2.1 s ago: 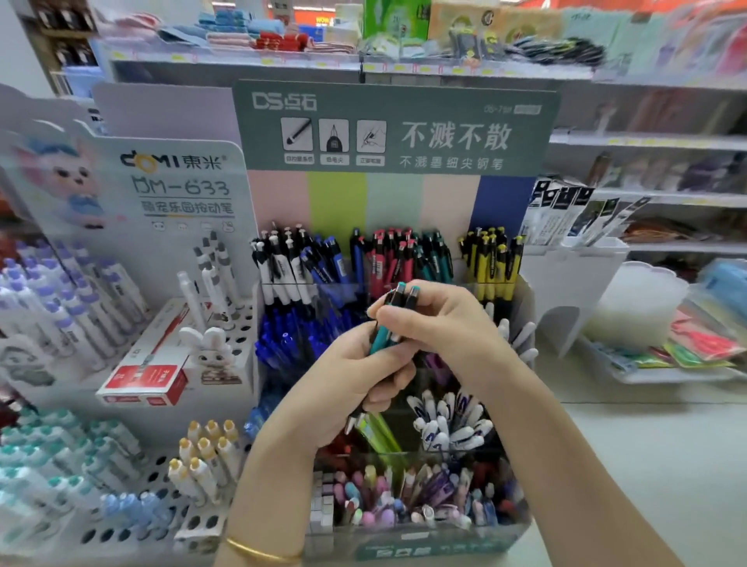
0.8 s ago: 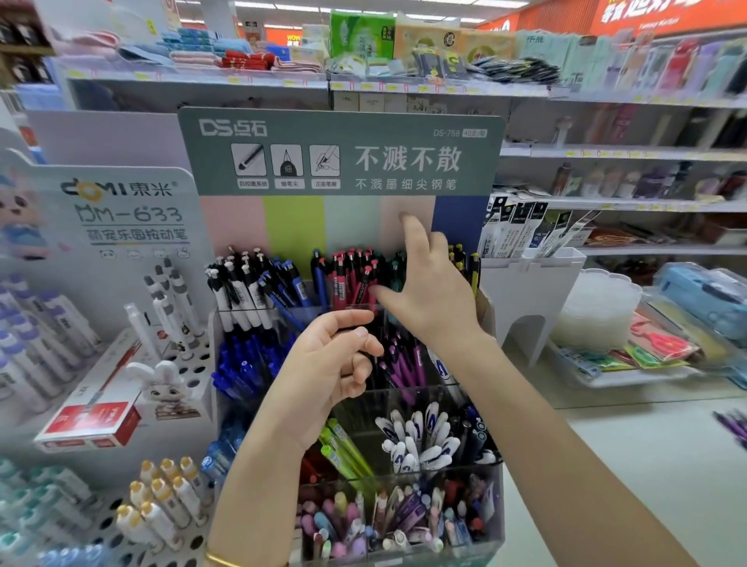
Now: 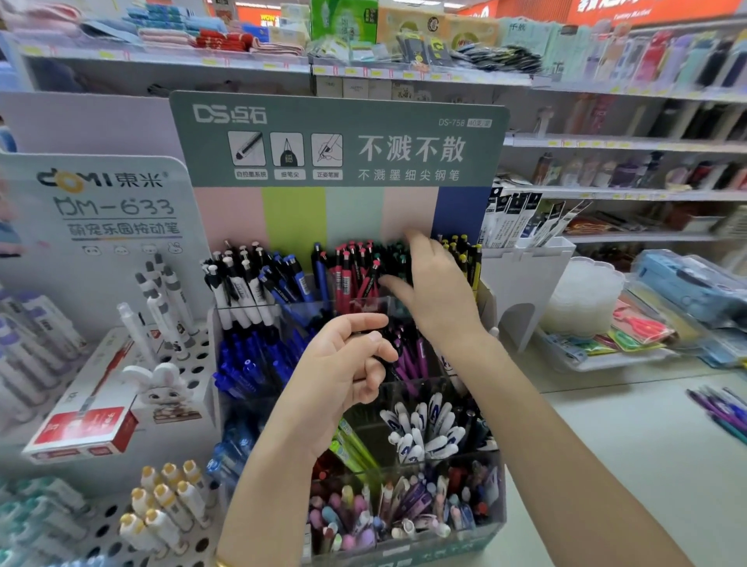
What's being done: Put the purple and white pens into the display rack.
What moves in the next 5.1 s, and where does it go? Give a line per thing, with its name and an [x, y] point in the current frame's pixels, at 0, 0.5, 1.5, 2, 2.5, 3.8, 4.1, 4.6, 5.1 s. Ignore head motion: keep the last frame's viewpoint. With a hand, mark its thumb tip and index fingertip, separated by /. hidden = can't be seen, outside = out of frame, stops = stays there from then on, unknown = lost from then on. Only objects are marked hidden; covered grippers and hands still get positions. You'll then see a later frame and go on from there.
bundle of assorted pens: [720, 412] [720, 412] [720, 412] outside [713, 410] [707, 352] [714, 344] [700, 352] [655, 431]
left hand: [378, 335]/[388, 316] [538, 388]/[552, 373] outside/[725, 421] outside/[714, 392] [742, 423]/[710, 382] outside outside outside outside
right hand: [383, 274]/[403, 240] [574, 346]/[572, 324] outside outside outside outside outside outside outside

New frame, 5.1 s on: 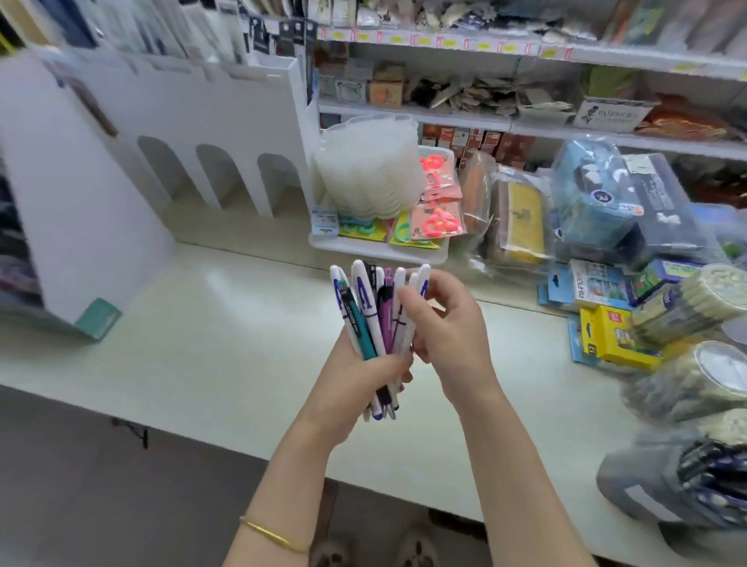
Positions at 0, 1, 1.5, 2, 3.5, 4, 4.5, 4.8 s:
bundle of assorted pens: [376, 333] outside outside outside outside outside outside outside
white pens with blue clips: [409, 310] outside outside outside outside stops
left hand: [409, 358]/[413, 335] outside outside outside outside outside outside outside
right hand: [399, 287]/[401, 282] outside outside outside outside outside outside outside

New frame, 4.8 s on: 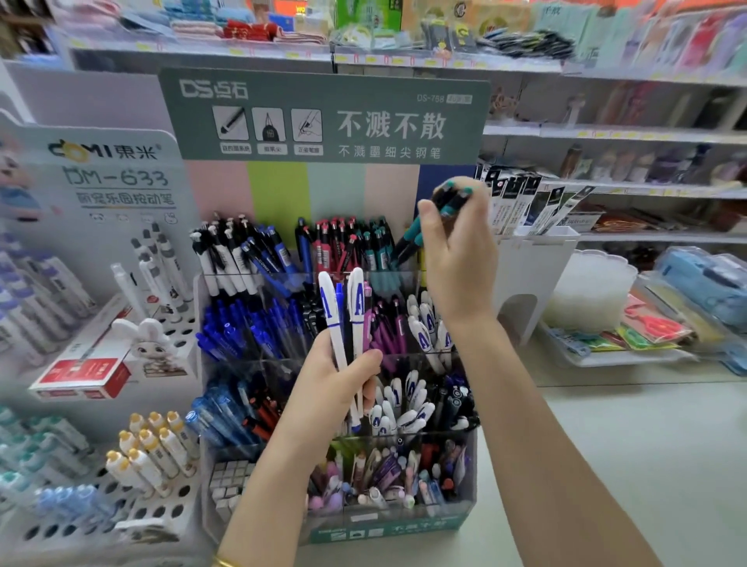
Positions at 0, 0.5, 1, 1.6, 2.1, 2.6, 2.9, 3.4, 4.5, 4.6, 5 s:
bundle of assorted pens: [344, 333] [342, 334] [341, 344] [330, 368] [341, 362] [349, 347] [334, 334] [323, 337] [329, 367] [329, 369] [323, 376]
teal and black pens: [425, 224] [383, 242] [386, 255] stops
purple and black pens: hidden [365, 320] [377, 326] [376, 367] [385, 369] [404, 359] [412, 361] [419, 316] hidden hidden [376, 333]
white pens with blue clips: hidden hidden hidden hidden hidden hidden hidden hidden [354, 351] [357, 352] [368, 374]
left hand: [376, 347]/[366, 341] [380, 355]/[383, 324] [378, 360]/[386, 337] [374, 401]/[389, 385] [373, 376]/[391, 346] [383, 355]/[392, 342] [366, 348]/[402, 351] [349, 350]/[348, 352] [357, 388]/[370, 366] stops
right hand: [426, 197]/[441, 191] [391, 242]/[391, 214] [357, 322]/[360, 331] [365, 343]/[343, 320] [381, 325]/[377, 332] [413, 312]/[408, 320] [428, 311]/[423, 319] [427, 281]/[421, 286] [366, 304]/[368, 272] [347, 321]/[350, 301] [378, 328]/[368, 311]

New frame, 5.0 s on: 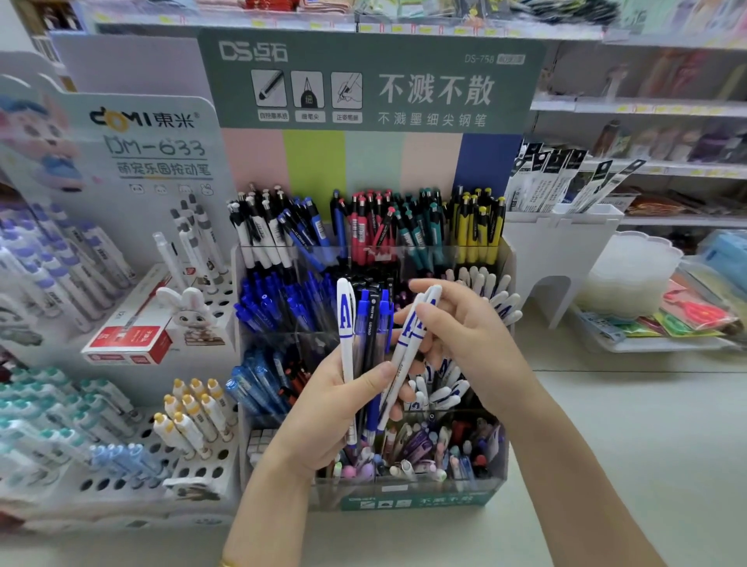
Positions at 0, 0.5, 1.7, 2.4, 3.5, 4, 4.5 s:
bundle of assorted pens: [363, 348] [370, 351] [337, 355] [340, 366] [325, 387] [326, 395] [306, 383]
white pens with blue clips: [407, 348] [438, 371] [465, 417] [437, 385] [436, 375] [365, 390] [365, 390]
left hand: [397, 366]/[409, 343] [390, 366]/[403, 357] [362, 381]/[355, 375] [362, 385]/[359, 376] [343, 394]/[371, 372] [350, 401]/[370, 406] [329, 371]/[347, 383]
right hand: [418, 303]/[407, 285] [443, 325]/[436, 330] [503, 363]/[502, 373] [446, 351]/[457, 354] [407, 379]/[405, 375] [316, 342]/[306, 354] [315, 316]/[301, 334]

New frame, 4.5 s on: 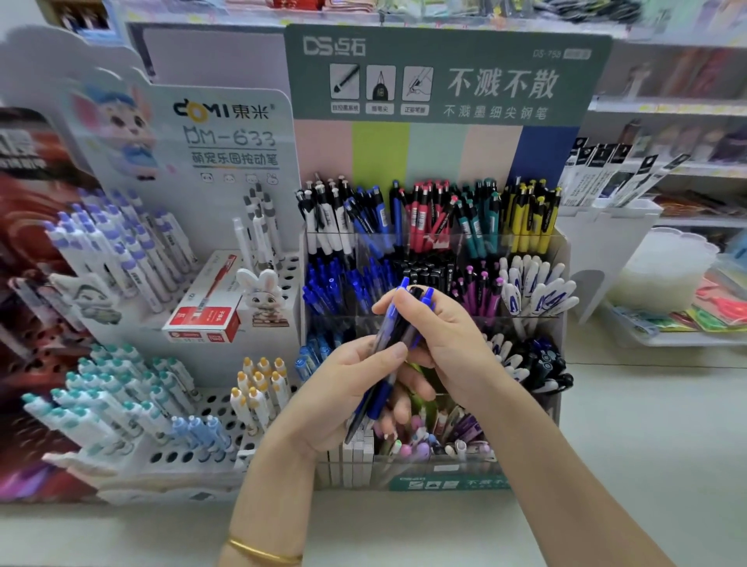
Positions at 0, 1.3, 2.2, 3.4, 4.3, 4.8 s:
translucent blue pens: hidden [438, 270] [355, 282] [386, 279] stops
slim black pen: hidden [356, 327] [327, 300] [432, 271] [428, 282] [427, 288]
left hand: [412, 345]/[424, 358] [357, 349]/[372, 361] [334, 320]/[353, 325] [377, 310]/[365, 277] [382, 306]/[368, 255] [369, 327]/[366, 268]
right hand: [395, 294]/[380, 312] [458, 230]/[454, 243] [354, 258]/[369, 265] [428, 265]/[438, 265] [415, 303]/[420, 256] [459, 324]/[482, 279]

